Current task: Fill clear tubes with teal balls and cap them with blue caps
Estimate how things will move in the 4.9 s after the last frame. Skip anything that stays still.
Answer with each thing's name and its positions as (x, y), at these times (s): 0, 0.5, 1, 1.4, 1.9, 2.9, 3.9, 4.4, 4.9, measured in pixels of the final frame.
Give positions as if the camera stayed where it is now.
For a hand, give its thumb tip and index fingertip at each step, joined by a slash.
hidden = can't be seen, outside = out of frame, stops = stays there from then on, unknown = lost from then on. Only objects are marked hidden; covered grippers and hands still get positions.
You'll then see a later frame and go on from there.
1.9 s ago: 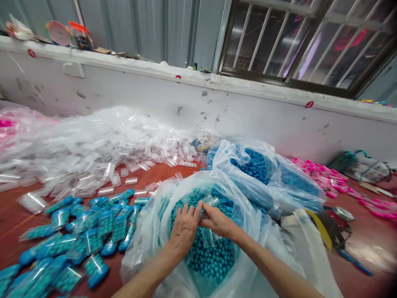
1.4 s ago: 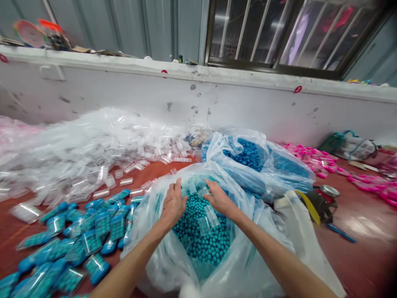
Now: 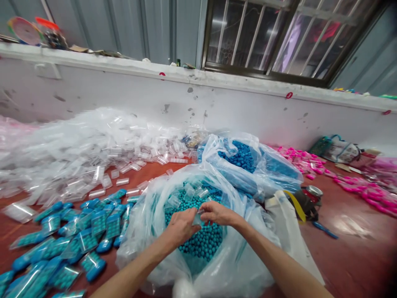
clear plastic tube: (197, 219) (179, 222) (188, 227) (188, 228) (189, 230) (187, 225) (187, 221) (188, 219) (184, 223)
left hand: (198, 224)/(197, 215) (178, 224)/(180, 221) (183, 243)/(192, 230) (189, 236)/(195, 216) (193, 237)/(193, 231) (192, 238)/(192, 225) unknown
right hand: (203, 218)/(199, 219) (201, 199)/(204, 194) (197, 229)/(190, 226) (211, 202)/(210, 198) (204, 216)/(202, 212) (206, 208)/(204, 211) (188, 197)/(184, 203) (210, 216)/(207, 219) (229, 214)/(223, 214)

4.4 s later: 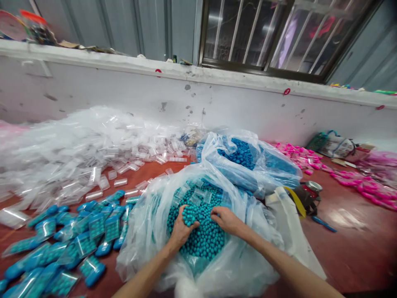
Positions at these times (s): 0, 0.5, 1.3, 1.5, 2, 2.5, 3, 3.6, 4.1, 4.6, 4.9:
clear plastic tube: (189, 219) (185, 224) (188, 229) (187, 229) (186, 231) (187, 232) (191, 235) (191, 237) (191, 240) stops
blue cap: hidden (218, 210) (209, 211) (206, 214) (199, 222) (193, 219) (192, 225) (191, 227) (193, 232) (189, 230) (189, 230)
left hand: (197, 221)/(190, 207) (186, 228)/(182, 210) (189, 230)/(190, 225) (189, 230)/(190, 225) (189, 229)/(188, 228) (191, 231)/(189, 226) (193, 235)/(192, 218) (195, 228)/(194, 220) (195, 236)/(194, 228) (193, 234)/(194, 224) (193, 232)/(193, 230)
right hand: (212, 215)/(209, 218) (230, 213)/(224, 213) (210, 208)/(211, 211) (203, 211)/(205, 209) (203, 221)/(199, 221) (194, 222)/(194, 224) (197, 224)/(203, 236) (197, 230)/(194, 238) (197, 230)/(197, 217) (185, 257)/(185, 226) (181, 260)/(186, 225)

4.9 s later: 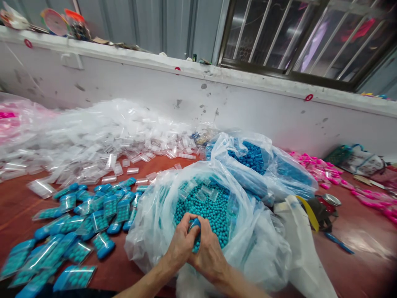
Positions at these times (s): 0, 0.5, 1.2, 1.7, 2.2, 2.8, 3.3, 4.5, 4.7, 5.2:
clear plastic tube: (195, 236) (165, 235) (119, 234) stops
blue cap: (195, 223) (167, 232) (120, 246) stops
clear plastic tube: hidden hidden (191, 217) (191, 217) (194, 225) (195, 225) (193, 228) (197, 224) (198, 225) (191, 223)
plastic bag of teal balls: (203, 224) (203, 224) (203, 224) (203, 224) (203, 224) (203, 216) (199, 220) (200, 215) stops
left hand: (199, 225)/(200, 223) (139, 206)/(137, 194) (190, 221)/(192, 217) (196, 214)/(194, 214) (201, 219)/(198, 219) (202, 220)/(198, 218) (202, 222)/(200, 220) (205, 223)/(205, 218) (206, 223)/(204, 220) (199, 218)/(197, 218)
right hand: (185, 249)/(193, 218) (194, 214)/(190, 203) (202, 223)/(198, 221) (198, 204)/(199, 199) (249, 212)/(253, 198) (259, 199)/(256, 198) (238, 275)/(227, 239) (263, 262)/(246, 240) (237, 238)/(231, 241) (217, 212)/(214, 212)

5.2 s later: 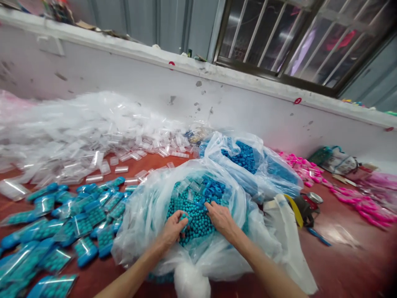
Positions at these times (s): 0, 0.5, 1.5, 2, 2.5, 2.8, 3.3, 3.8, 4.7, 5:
clear plastic tube: (184, 224) (186, 227) (188, 225) (187, 227) (186, 224) (188, 226) (187, 229) (155, 234) (78, 245) (78, 245)
blue cap: (208, 204) (193, 219) (191, 217) (189, 218) (189, 217) (189, 218) (186, 221) (157, 224) (93, 230) (93, 230)
left hand: (191, 220)/(189, 219) (192, 219)/(192, 218) (195, 221)/(193, 211) (192, 222)/(191, 213) (193, 224)/(192, 213) (193, 224)/(193, 210) (194, 223)/(194, 221) (120, 210)/(115, 196) (187, 213)/(187, 213) (188, 210)/(185, 210)
right hand: (210, 212)/(206, 212) (196, 229)/(190, 216) (196, 213)/(193, 223) (195, 222)/(190, 230) (197, 214)/(196, 207) (187, 239)/(191, 202) (185, 242)/(186, 205) (191, 215)/(188, 207) (206, 201)/(202, 202) (211, 197)/(211, 198)

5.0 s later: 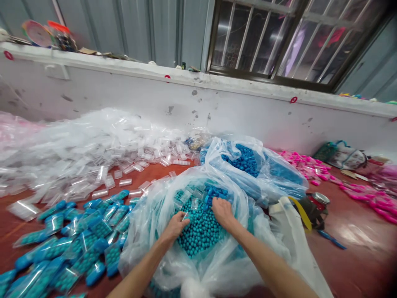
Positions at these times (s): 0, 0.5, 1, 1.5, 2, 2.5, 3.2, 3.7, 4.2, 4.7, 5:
clear plastic tube: (186, 219) (188, 223) (190, 225) (190, 230) (189, 234) (191, 236) (193, 236) (192, 239) (147, 230) hidden hidden
blue cap: (211, 201) (195, 211) (193, 216) (194, 220) (191, 224) (193, 227) (192, 226) (190, 227) (153, 219) hidden hidden
left hand: (191, 220)/(188, 219) (194, 218)/(192, 217) (195, 221)/(193, 212) (194, 223)/(194, 214) (197, 225)/(195, 219) (197, 230)/(196, 223) (200, 232)/(199, 220) (197, 228)/(194, 225) (154, 222)/(153, 214) (189, 236)/(194, 226) (178, 221)/(175, 212)
right hand: (214, 205)/(214, 205) (196, 207)/(199, 207) (196, 214)/(194, 220) (201, 223)/(193, 222) (200, 230)/(190, 230) (201, 223)/(205, 213) (189, 253)/(191, 212) (189, 250)/(189, 220) (188, 238)/(188, 214) (194, 209)/(195, 201) (190, 216)/(189, 204)

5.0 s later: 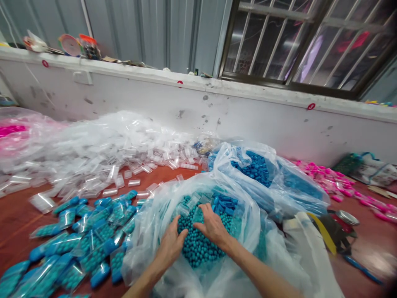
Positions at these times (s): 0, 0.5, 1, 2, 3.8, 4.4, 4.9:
clear plastic tube: (183, 223) (182, 228) (193, 231) (191, 231) hidden (198, 233) (196, 232)
left hand: (184, 228)/(182, 217) (188, 233)/(188, 230) (193, 238)/(194, 230) (186, 241)/(194, 226) unknown
right hand: (197, 224)/(196, 211) (194, 204)/(190, 202) (199, 234)/(190, 232) (195, 225)/(192, 229) (201, 214)/(197, 208) (206, 238)/(200, 230) (212, 223)/(208, 221)

